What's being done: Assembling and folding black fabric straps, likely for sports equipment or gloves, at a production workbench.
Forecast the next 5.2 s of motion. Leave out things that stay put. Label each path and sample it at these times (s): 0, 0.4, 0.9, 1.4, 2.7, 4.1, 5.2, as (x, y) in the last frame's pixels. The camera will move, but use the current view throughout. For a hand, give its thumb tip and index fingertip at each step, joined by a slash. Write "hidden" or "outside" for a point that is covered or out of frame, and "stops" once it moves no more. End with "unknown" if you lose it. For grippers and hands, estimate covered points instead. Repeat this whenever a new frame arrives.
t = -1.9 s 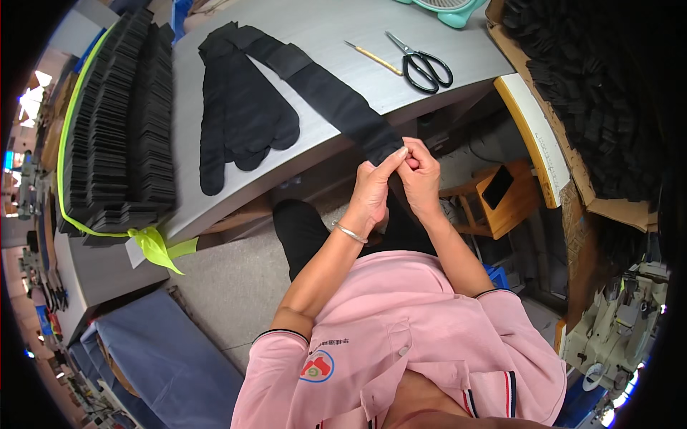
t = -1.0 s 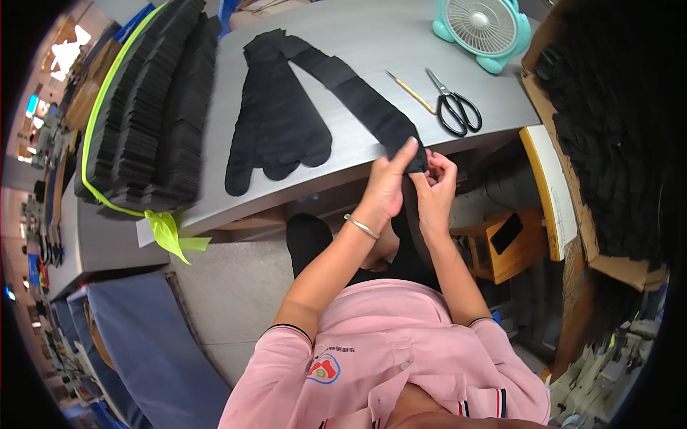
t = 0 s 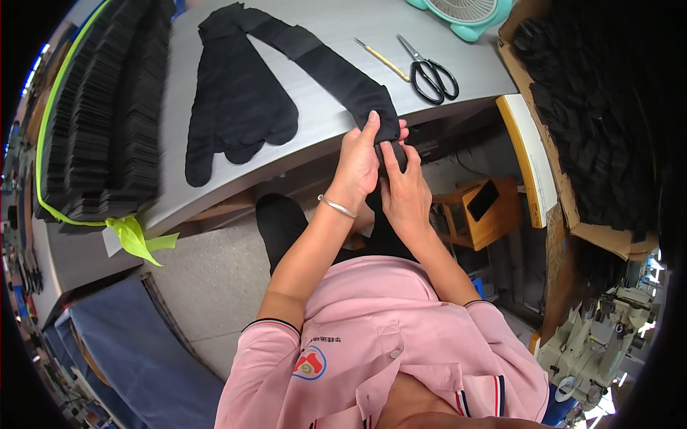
black fabric strap sleeve: (352, 86) (353, 90) (353, 96) (346, 95) (346, 96) (338, 103) (328, 114)
gray foam insert strip: (396, 157) (402, 155) (400, 164) (397, 158) (389, 158) (379, 157) (370, 165)
left hand: (376, 111)/(394, 120) (386, 140)/(400, 146) (388, 133)/(399, 143) (380, 124)/(392, 133) (375, 140)/(390, 148) (356, 127)/(378, 142) (345, 128)/(358, 136)
right hand: (387, 177)/(388, 146) (396, 176)/(393, 150) (393, 182)/(392, 160) (388, 178)/(385, 151) (384, 171)/(378, 147) (374, 170)/(371, 158) (364, 183)/(366, 178)

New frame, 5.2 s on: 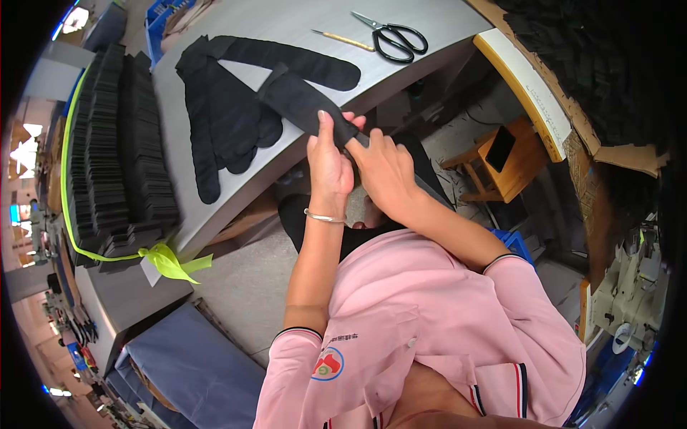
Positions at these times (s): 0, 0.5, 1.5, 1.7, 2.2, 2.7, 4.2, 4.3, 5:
black fabric strap sleeve: (306, 105) (307, 103) (310, 104) (311, 102) (309, 101) (310, 85) (297, 157) (296, 160) (312, 176)
gray foam insert strip: (363, 140) (364, 146) (359, 154) (351, 153) (351, 159) (365, 164) (336, 186) (335, 188) (344, 203)
wooden-handled awl: (345, 40) (345, 40) (345, 40) (345, 40) (345, 40) (345, 40) (335, 39) (325, 40) (303, 143)
left hand: (323, 112)/(340, 116) (325, 111)/(340, 112) (335, 115)/(351, 118) (329, 114)/(350, 120) (323, 103)/(341, 106) (338, 106)/(352, 110) (263, 135)/(262, 121) (262, 140)/(260, 126) (284, 154)/(281, 137)
right hand: (362, 159)/(362, 153) (370, 167)/(357, 147) (368, 159)/(367, 151) (359, 153)/(354, 142) (354, 158)/(350, 131) (281, 53)/(289, 61) (339, 36)/(331, 28) (334, 45)/(322, 36) (322, 148)/(298, 136)

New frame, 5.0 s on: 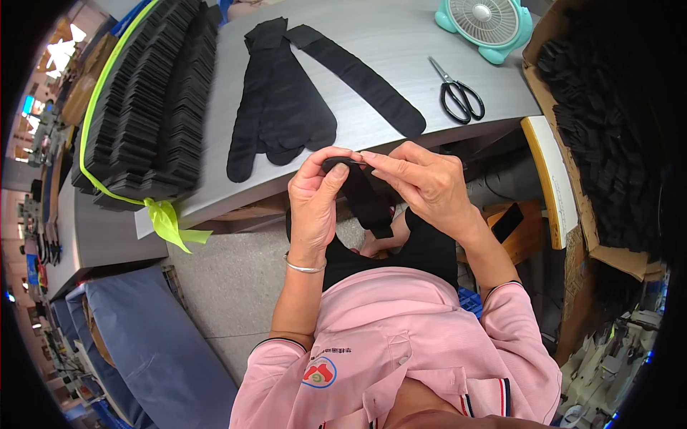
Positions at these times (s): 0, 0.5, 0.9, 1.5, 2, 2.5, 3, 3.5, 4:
black fabric strap sleeve: (362, 196) (364, 186) (368, 210) (386, 200) (373, 199) (373, 202) (383, 221) (376, 206) (326, 181)
gray foam insert strip: (382, 231) hidden hidden hidden hidden hidden hidden hidden (390, 252)
wooden-handled awl: (376, 165) (394, 186) (383, 175) (415, 176) (398, 181) (391, 195) (395, 190) (388, 172) (421, 82)
left hand: (344, 166)/(346, 149) (368, 187)/(375, 174) (360, 181)/(359, 164) (361, 176)/(372, 145) (367, 190)/(372, 175) (371, 199)/(378, 188) (376, 191)/(380, 184) (367, 170)/(373, 164) (253, 105)/(296, 111)
right hand: (380, 175)/(367, 156) (403, 189)/(394, 176) (388, 182)/(390, 177) (391, 181)/(394, 179) (408, 190)/(400, 167) (413, 205)/(395, 189) (399, 200)/(399, 177) (395, 178)/(389, 162) (418, 86)/(414, 75)

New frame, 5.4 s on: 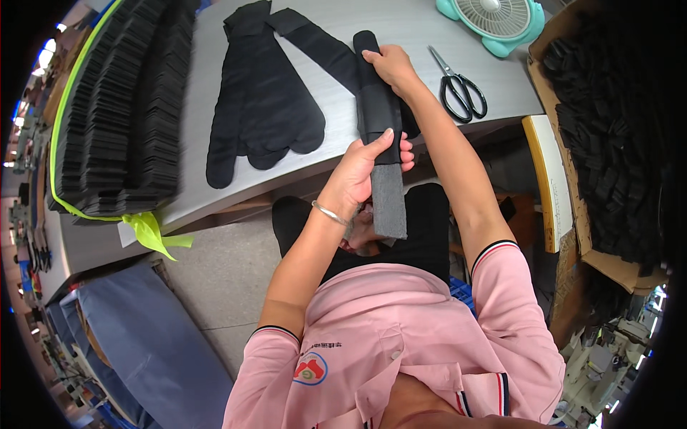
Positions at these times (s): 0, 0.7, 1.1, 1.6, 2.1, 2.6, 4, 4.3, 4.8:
black fabric strap sleeve: (376, 102) (371, 118) (376, 130) (375, 132) (376, 155) (375, 161) (367, 161) (361, 155) (373, 164)
gray foam insert strip: (388, 191) (380, 207) (389, 223) (387, 222) (390, 237) (387, 242) hidden hidden hidden
left hand: (392, 129)/(404, 136) (382, 148)/(394, 155) (386, 189)/(401, 194) (373, 155)/(405, 165) (391, 198)/(405, 204) (396, 189)/(403, 193) (380, 250)/(382, 238) (372, 231)/(376, 228) (383, 240)/(389, 245)
right hand: (363, 53)/(369, 62) (359, 54)/(371, 64) (357, 55)/(369, 62) (356, 58)/(369, 64) (354, 59)/(364, 65) (350, 57)/(358, 63) (358, 52)/(369, 59) (356, 63)/(374, 43) (334, 70)/(352, 45)

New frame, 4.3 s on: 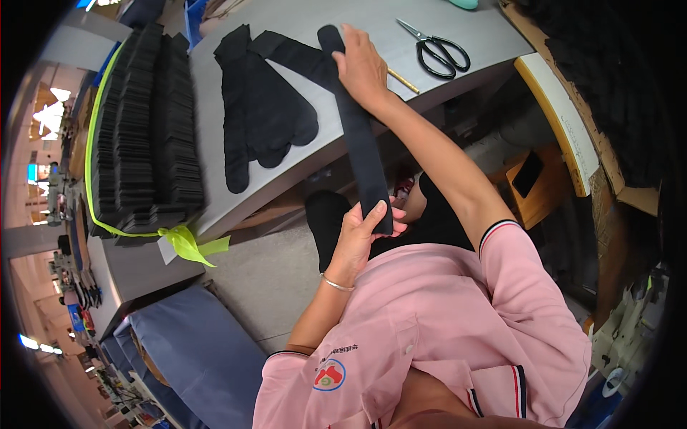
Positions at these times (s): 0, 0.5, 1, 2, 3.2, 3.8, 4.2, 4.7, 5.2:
black fabric strap sleeve: (359, 134) (375, 141) (387, 112) (439, 102) (446, 171) (527, 221) (547, 299) hidden hidden
left hand: (383, 203)/(390, 202) (400, 212)/(409, 217) (416, 198)/(426, 193) (447, 211)/(437, 209) (399, 116)/(405, 106) (398, 104)/(384, 87) (380, 117)/(370, 97) (373, 124)/(370, 98) (375, 122)/(369, 94)
right hand: (335, 54)/(344, 31) (320, 66)/(331, 40) (371, 70)/(366, 72) (436, 95)/(423, 90) (465, 200)/(459, 199) (521, 235)/(528, 221) (520, 300)/(535, 298) (598, 192)/(595, 190) (649, 125)/(647, 128)

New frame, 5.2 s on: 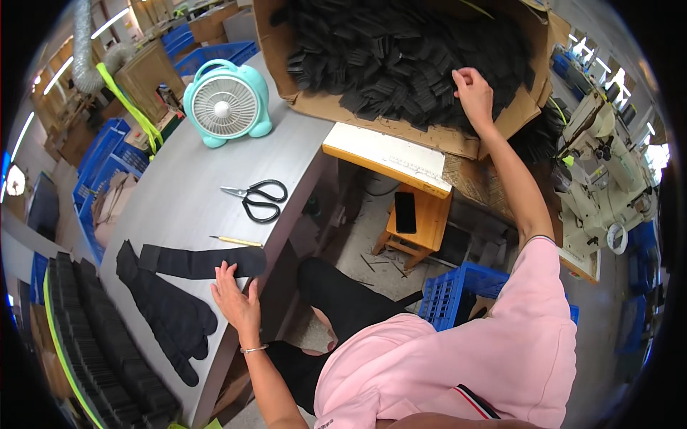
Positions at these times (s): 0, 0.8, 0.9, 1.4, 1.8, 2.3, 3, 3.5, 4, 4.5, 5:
black fabric strap sleeve: (201, 263) (201, 263) (201, 263) (201, 263) (201, 263) (201, 263) (201, 263) (201, 263) (200, 267) (202, 282) (200, 287)
gray foam insert strip: hidden hidden hidden hidden hidden (441, 69) (266, 294) (323, 295) (294, 284) (256, 304) (253, 312)
left hand: (252, 284)/(234, 268) (253, 281)/(235, 265) (253, 281)/(235, 265) (252, 283)/(234, 267) (252, 282)/(233, 266) (249, 284)/(235, 271) (213, 303)/(212, 290) (269, 304)/(273, 289) (254, 276)/(248, 269) (234, 314)/(234, 301) (240, 322)/(235, 311)
right hand: (454, 73)/(456, 76) (442, 44)/(448, 44) (442, 43)/(449, 42) (437, 54)/(446, 54) (436, 54)/(442, 54) (437, 88)/(439, 86) (365, 267)/(341, 259) (249, 310)/(236, 288) (287, 283)/(282, 273) (247, 306)/(235, 282) (246, 313)/(234, 297)

